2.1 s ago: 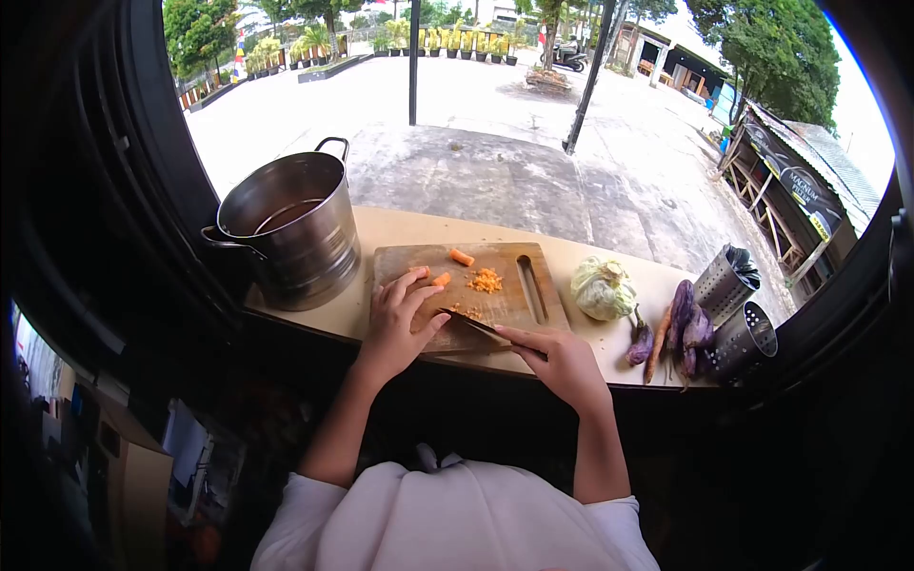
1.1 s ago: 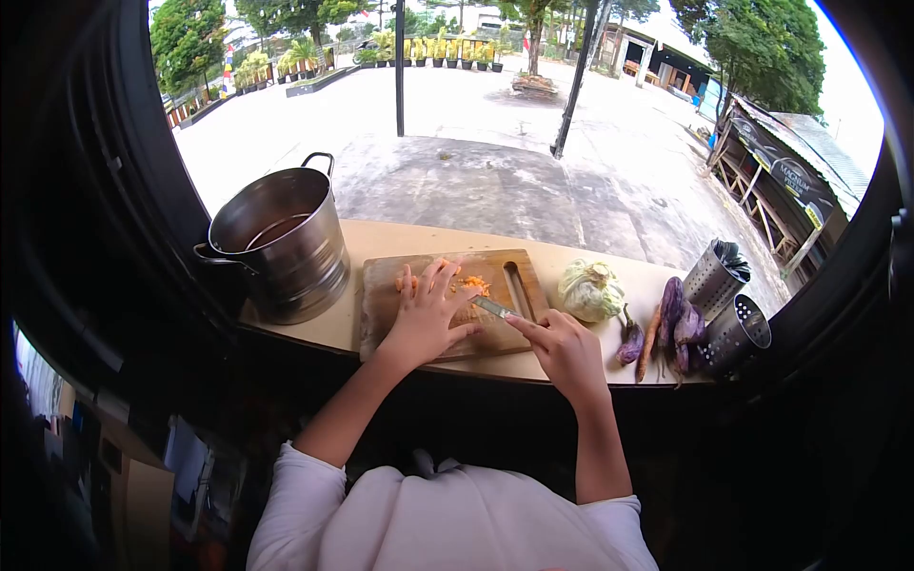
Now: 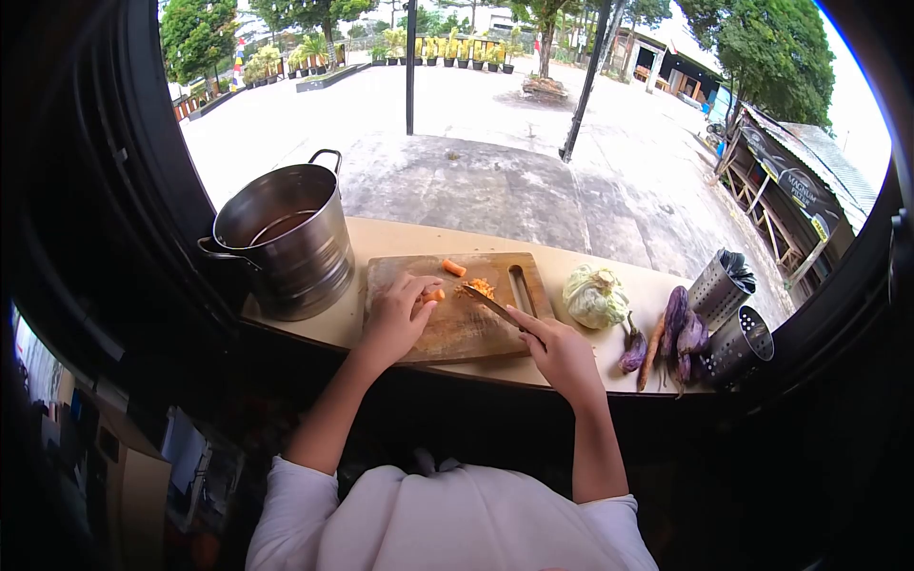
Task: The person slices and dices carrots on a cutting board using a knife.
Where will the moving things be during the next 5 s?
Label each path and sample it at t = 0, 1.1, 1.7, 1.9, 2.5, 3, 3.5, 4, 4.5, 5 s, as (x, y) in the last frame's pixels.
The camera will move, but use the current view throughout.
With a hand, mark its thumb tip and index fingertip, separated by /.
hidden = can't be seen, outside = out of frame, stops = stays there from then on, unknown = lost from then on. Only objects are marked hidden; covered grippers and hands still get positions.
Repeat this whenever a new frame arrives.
kitchen knife: (494, 307) (498, 312) (434, 315) (423, 307) (417, 304) (420, 311) (425, 319) (421, 318) (426, 328) (427, 329)
carrot chunk: (433, 294) hidden (412, 320) stops
left hand: (433, 305)/(434, 290) (446, 299)/(448, 276) (406, 307)/(396, 311) (410, 310)/(396, 317) (413, 315)/(404, 323) stops
right hand: (526, 338)/(511, 308) (521, 350)/(509, 316) (453, 357)/(447, 311) (443, 355)/(436, 312) (438, 359)/(433, 316) (444, 372)/(436, 321) (444, 365)/(441, 325) (448, 372)/(439, 324) (443, 375)/(444, 336) (445, 379)/(445, 335)

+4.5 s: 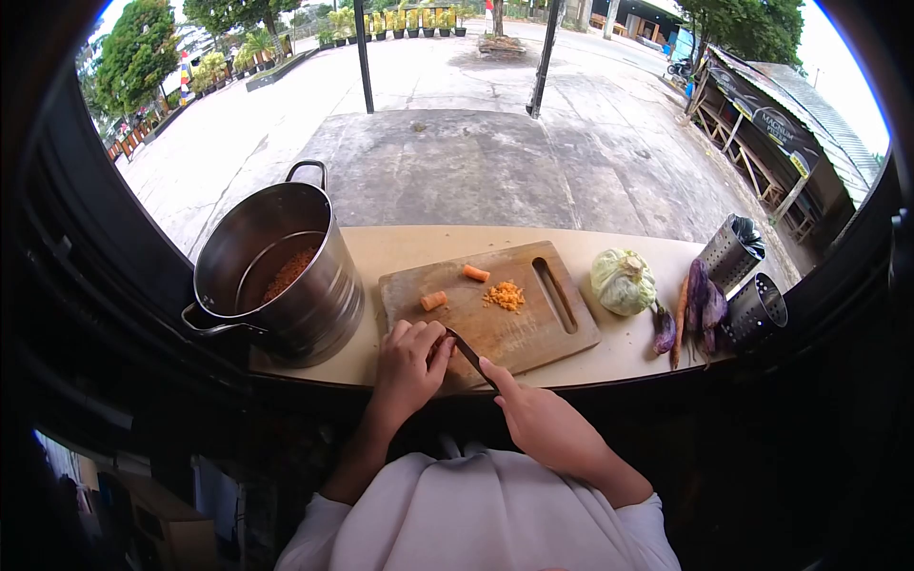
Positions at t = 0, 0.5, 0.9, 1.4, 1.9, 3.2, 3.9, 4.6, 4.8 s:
kitchen knife: (471, 357) (472, 358) (469, 360) (489, 339) (499, 341) (553, 351) (529, 350) (499, 351) (489, 360)
left hand: (448, 340)/(440, 346) (450, 343)/(438, 347) (450, 342)/(438, 346) (463, 348)/(450, 325) (469, 328)/(481, 325) (463, 319)/(466, 314) (461, 351)/(455, 336) (464, 360)/(452, 345) (462, 362)/(451, 347)
right hand: (501, 405)/(491, 362) (503, 408)/(491, 360) (509, 414)/(486, 358) (523, 385)/(500, 347) (533, 383)/(509, 347) (578, 391)/(565, 352) (559, 391)/(543, 351) (536, 398)/(516, 355) (529, 409)/(509, 364)

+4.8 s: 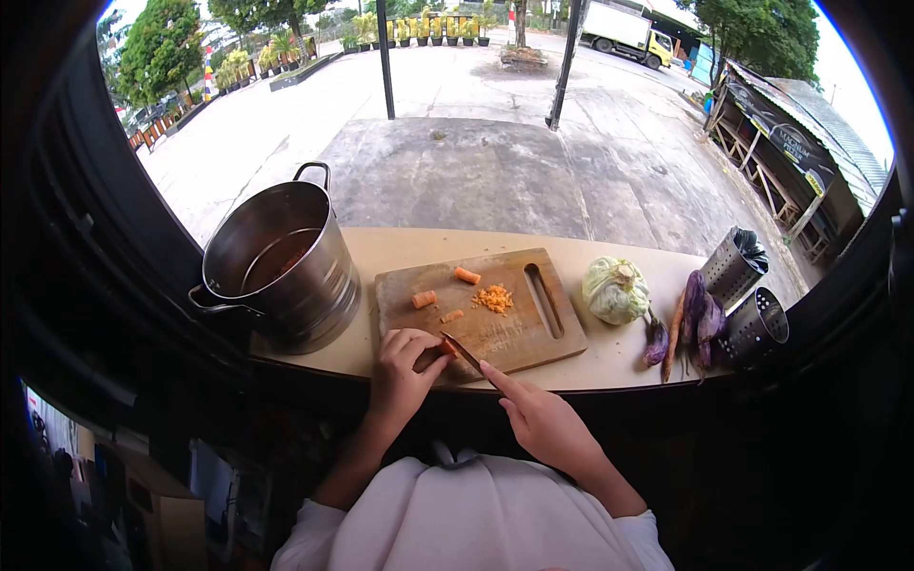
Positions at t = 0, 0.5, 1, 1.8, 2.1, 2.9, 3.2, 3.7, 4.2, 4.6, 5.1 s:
kitchen knife: (468, 357) (467, 359) (461, 349) (463, 358) (465, 362) (468, 360) (469, 363) (452, 345) (455, 348) (452, 347) (459, 358)
right hand: (505, 408)/(488, 362) (506, 410)/(486, 362) (502, 392)/(479, 347) (503, 402)/(480, 359) (511, 413)/(483, 363) (504, 408)/(488, 364) (505, 410)/(488, 364) (489, 395)/(473, 349) (493, 391)/(475, 346) (490, 394)/(473, 350) (497, 402)/(477, 360)

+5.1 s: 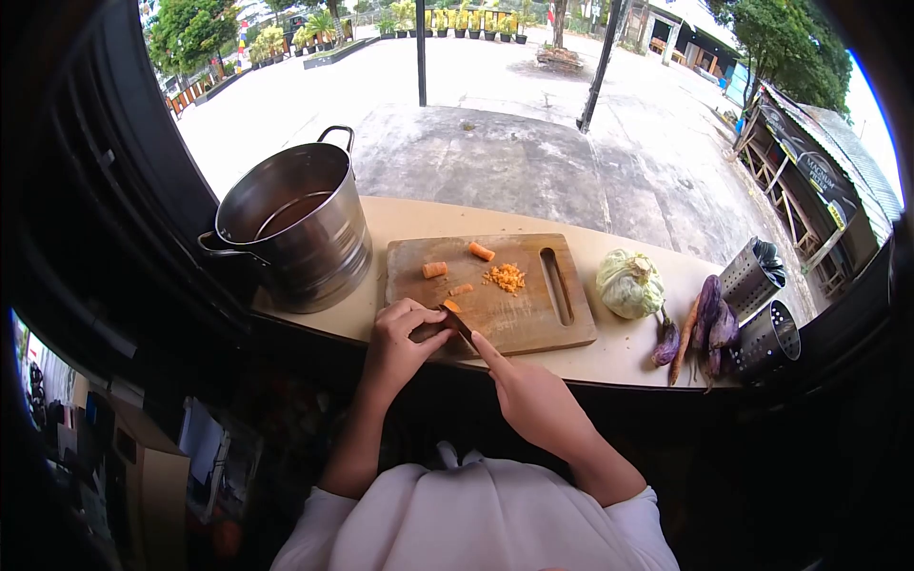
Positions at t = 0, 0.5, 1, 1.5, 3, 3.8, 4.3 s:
kitchen knife: (463, 330) (469, 324) (470, 335) (466, 330) (460, 329) (464, 331) (452, 314)

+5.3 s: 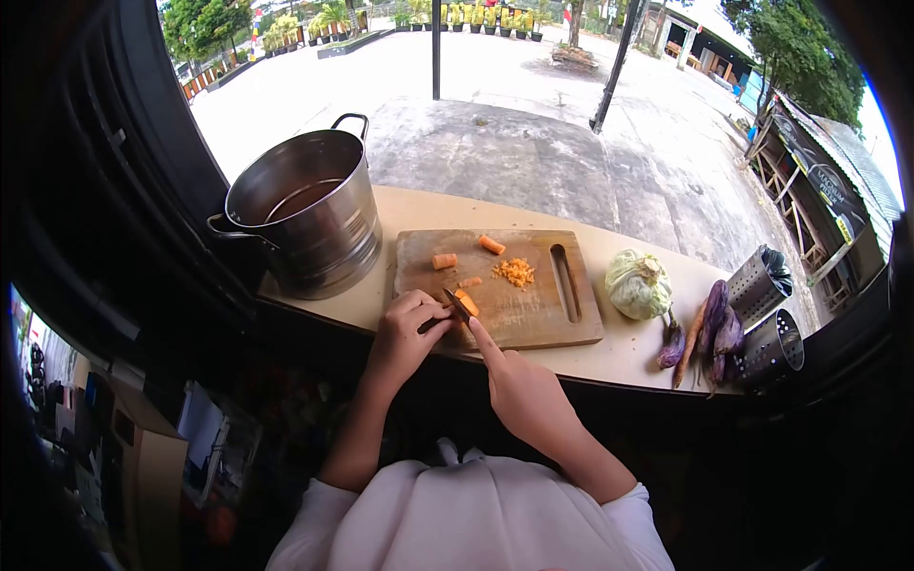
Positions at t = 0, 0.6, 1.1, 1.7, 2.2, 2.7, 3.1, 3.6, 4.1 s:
right hand: (494, 375)/(480, 322) (497, 377)/(476, 324) (499, 377)/(487, 323) (498, 380)/(481, 327) (482, 356)/(468, 302) (487, 363)/(471, 310) (492, 370)/(475, 316) (489, 365)/(471, 309) (504, 371)/(473, 315)

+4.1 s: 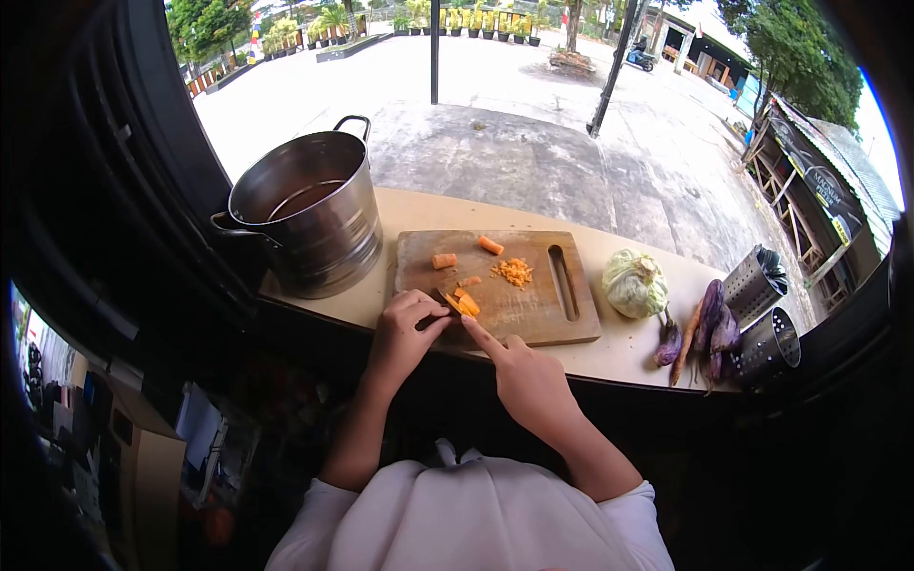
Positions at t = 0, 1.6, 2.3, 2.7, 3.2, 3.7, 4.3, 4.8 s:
kitchen knife: (453, 307) (459, 307) (452, 299) (447, 292) (456, 307) (445, 289) (446, 295) (457, 307)
right hand: (503, 368)/(473, 313) (493, 375)/(478, 321) (488, 366)/(468, 308) (484, 360)/(462, 302) (494, 378)/(475, 317) (482, 358)/(461, 298) (487, 361)/(464, 303) (489, 346)/(473, 300)

